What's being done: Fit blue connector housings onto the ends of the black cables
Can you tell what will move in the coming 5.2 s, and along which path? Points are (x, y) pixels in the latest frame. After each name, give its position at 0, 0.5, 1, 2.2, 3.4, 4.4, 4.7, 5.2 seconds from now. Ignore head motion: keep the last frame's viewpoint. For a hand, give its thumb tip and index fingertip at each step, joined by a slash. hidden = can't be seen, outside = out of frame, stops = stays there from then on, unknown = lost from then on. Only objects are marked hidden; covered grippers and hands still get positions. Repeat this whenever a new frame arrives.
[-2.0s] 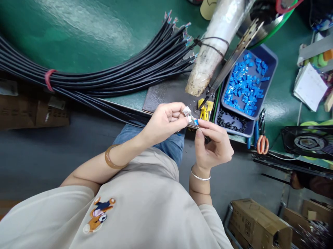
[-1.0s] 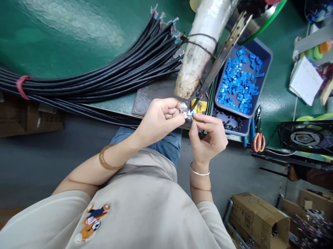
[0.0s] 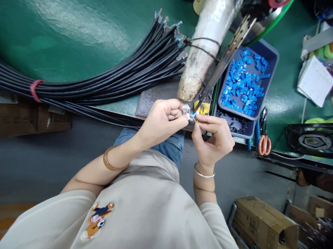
blue connector housing: (194, 116) (195, 116) (193, 115) (195, 117) (127, 113) (196, 119) (195, 115) (195, 114)
black cable: (125, 121) (124, 121) (125, 121) (125, 122) (56, 111) (123, 124) (126, 122) (125, 121)
yellow wire stripper: (203, 109) (203, 109) (203, 109) (203, 109) (195, 118) (204, 113) stops
left hand: (187, 120)/(181, 121) (188, 120)/(181, 122) (187, 120)/(182, 122) (189, 122)/(185, 125) (119, 118)/(122, 123) (190, 122)/(185, 125) (189, 117)/(184, 122) (189, 117)/(184, 121)
right hand: (196, 124)/(196, 129) (196, 124)/(197, 129) (195, 124)/(196, 129) (198, 127)/(198, 130) (193, 126)/(204, 138) (199, 129)/(200, 131) (195, 123)/(196, 126) (195, 122)/(196, 126)

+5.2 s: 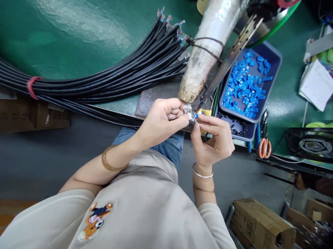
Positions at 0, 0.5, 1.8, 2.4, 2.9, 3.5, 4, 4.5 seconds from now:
left hand: (190, 118)/(185, 122) (190, 120)/(185, 123) (189, 120)/(183, 122) (189, 121)/(184, 123) (190, 126)/(185, 129) (189, 119)/(186, 123) (190, 121)/(186, 125) (189, 120)/(183, 122)
right hand: (196, 124)/(197, 128) (196, 126)/(197, 132) (194, 124)/(196, 128) (193, 125)/(195, 128) (230, 138)/(245, 132) (196, 125)/(197, 126) (196, 126)/(198, 128) (196, 123)/(197, 126)

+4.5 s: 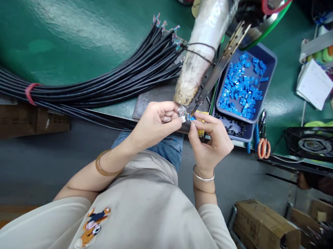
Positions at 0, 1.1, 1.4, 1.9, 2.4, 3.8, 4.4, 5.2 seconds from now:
blue connector housing: (192, 118) (189, 134) (193, 145) (181, 138) (190, 135) hidden (191, 133) (192, 134)
black cable: (122, 124) (113, 126) (107, 128) (114, 144) (113, 136) (119, 131) stops
thin solder wire: (191, 122) (193, 139) (219, 129) hidden hidden hidden hidden hidden
left hand: (185, 123)/(179, 125) (182, 130)/(178, 133) (184, 143)/(179, 148) (174, 151)/(172, 151) (185, 140)/(177, 140) (184, 142)/(179, 146) (184, 138)/(176, 139) (184, 138)/(180, 141)
right hand: (193, 125)/(193, 128) (190, 137)/(192, 141) (232, 142)/(233, 141) (196, 137)/(192, 130) (192, 137)/(191, 136) (188, 143)/(185, 140) (188, 143)/(191, 137) (192, 140)/(190, 138)

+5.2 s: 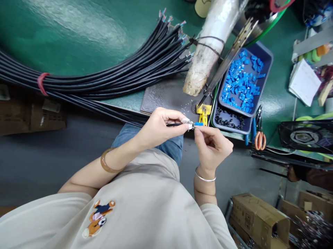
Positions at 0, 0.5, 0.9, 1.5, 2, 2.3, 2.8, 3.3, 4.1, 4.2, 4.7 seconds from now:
blue connector housing: (199, 124) (198, 124) (197, 121) (200, 110) (205, 105) (202, 109) (202, 109) (204, 106) (201, 111) stops
black cable: (129, 121) (130, 121) (129, 120) (131, 116) (132, 115) (132, 115) (132, 115) (132, 114) (131, 116) stops
left hand: (191, 128)/(187, 131) (192, 129)/(186, 130) (190, 123)/(187, 126) (194, 112)/(190, 117) (195, 110)/(189, 115) (194, 112)/(190, 118) (195, 112)/(191, 115) (195, 112)/(192, 113) (193, 115)/(188, 120) (193, 116)/(190, 118) (190, 115)/(194, 114)
right hand: (197, 130)/(197, 128) (194, 129)/(194, 129) (202, 124)/(199, 125) (198, 122)/(199, 125) (199, 121)/(200, 123) (198, 122)/(200, 125) (198, 120)/(200, 123) (199, 120)/(201, 122) stops

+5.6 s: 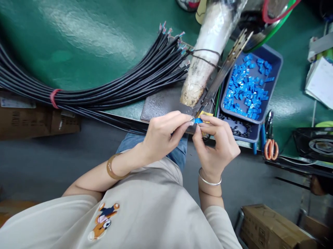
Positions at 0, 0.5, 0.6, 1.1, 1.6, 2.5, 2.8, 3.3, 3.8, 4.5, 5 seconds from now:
blue connector housing: (198, 121) (195, 127) (196, 141) (175, 149) stops
black cable: (130, 129) (129, 132) (129, 135) (142, 136) (142, 136) hidden hidden hidden hidden hidden hidden
black cable: hidden hidden hidden (160, 84) (145, 92) (132, 133) (131, 131) (131, 131) (153, 146) (128, 132) (129, 130)
thin solder wire: hidden hidden hidden hidden hidden (240, 81) (234, 114) (226, 128) (218, 144) hidden hidden
small black sleeve: hidden hidden hidden hidden hidden (234, 128) (248, 132) (193, 129) hidden hidden hidden
left hand: (190, 123)/(193, 123) (190, 131)/(192, 132) (190, 142)/(190, 142) (161, 95)/(161, 95) (138, 104)/(137, 108) (188, 135)/(191, 138) (190, 134)/(186, 132) (192, 134)/(185, 135) (170, 187)/(167, 183) (190, 131)/(187, 132) (192, 132)/(189, 132)
right hand: (198, 129)/(199, 132) (199, 132)/(201, 134) (212, 132)/(218, 132) (206, 143)/(209, 144) (283, 185)/(250, 171) (234, 128)/(235, 128) (248, 130)/(255, 130) (194, 130)/(192, 133) (229, 135)/(229, 132) (199, 130)/(195, 127) (197, 131)/(192, 128)

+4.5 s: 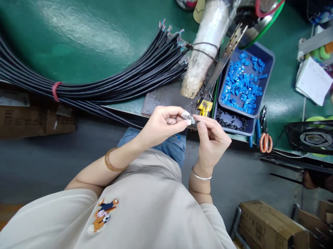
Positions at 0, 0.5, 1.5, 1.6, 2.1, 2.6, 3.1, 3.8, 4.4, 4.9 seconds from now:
black cable: (130, 124) (131, 123) (128, 122) (128, 122) (124, 120) (136, 127) (126, 123) stops
thin solder wire: hidden hidden hidden hidden (224, 116) (235, 81) (224, 108) hidden hidden hidden
small black sleeve: hidden hidden hidden hidden hidden (222, 120) (228, 124) (195, 123) (207, 124) (194, 125)
left hand: (190, 123)/(188, 125) (192, 124)/(189, 125) (187, 126)/(183, 127) (186, 126)/(182, 127) (185, 140)/(190, 139) (182, 137)/(188, 143) (189, 122)/(185, 124) (191, 126)/(189, 127) (191, 129)/(190, 128) (191, 127)/(185, 128)
right hand: (199, 122)/(195, 119) (196, 123)/(192, 120) (194, 125)/(192, 124) (194, 125)/(193, 124) (217, 128)/(218, 129) (225, 118)/(224, 121) (229, 123)/(231, 123) (196, 125)/(197, 119) (208, 126)/(208, 122) (196, 126)/(195, 125)

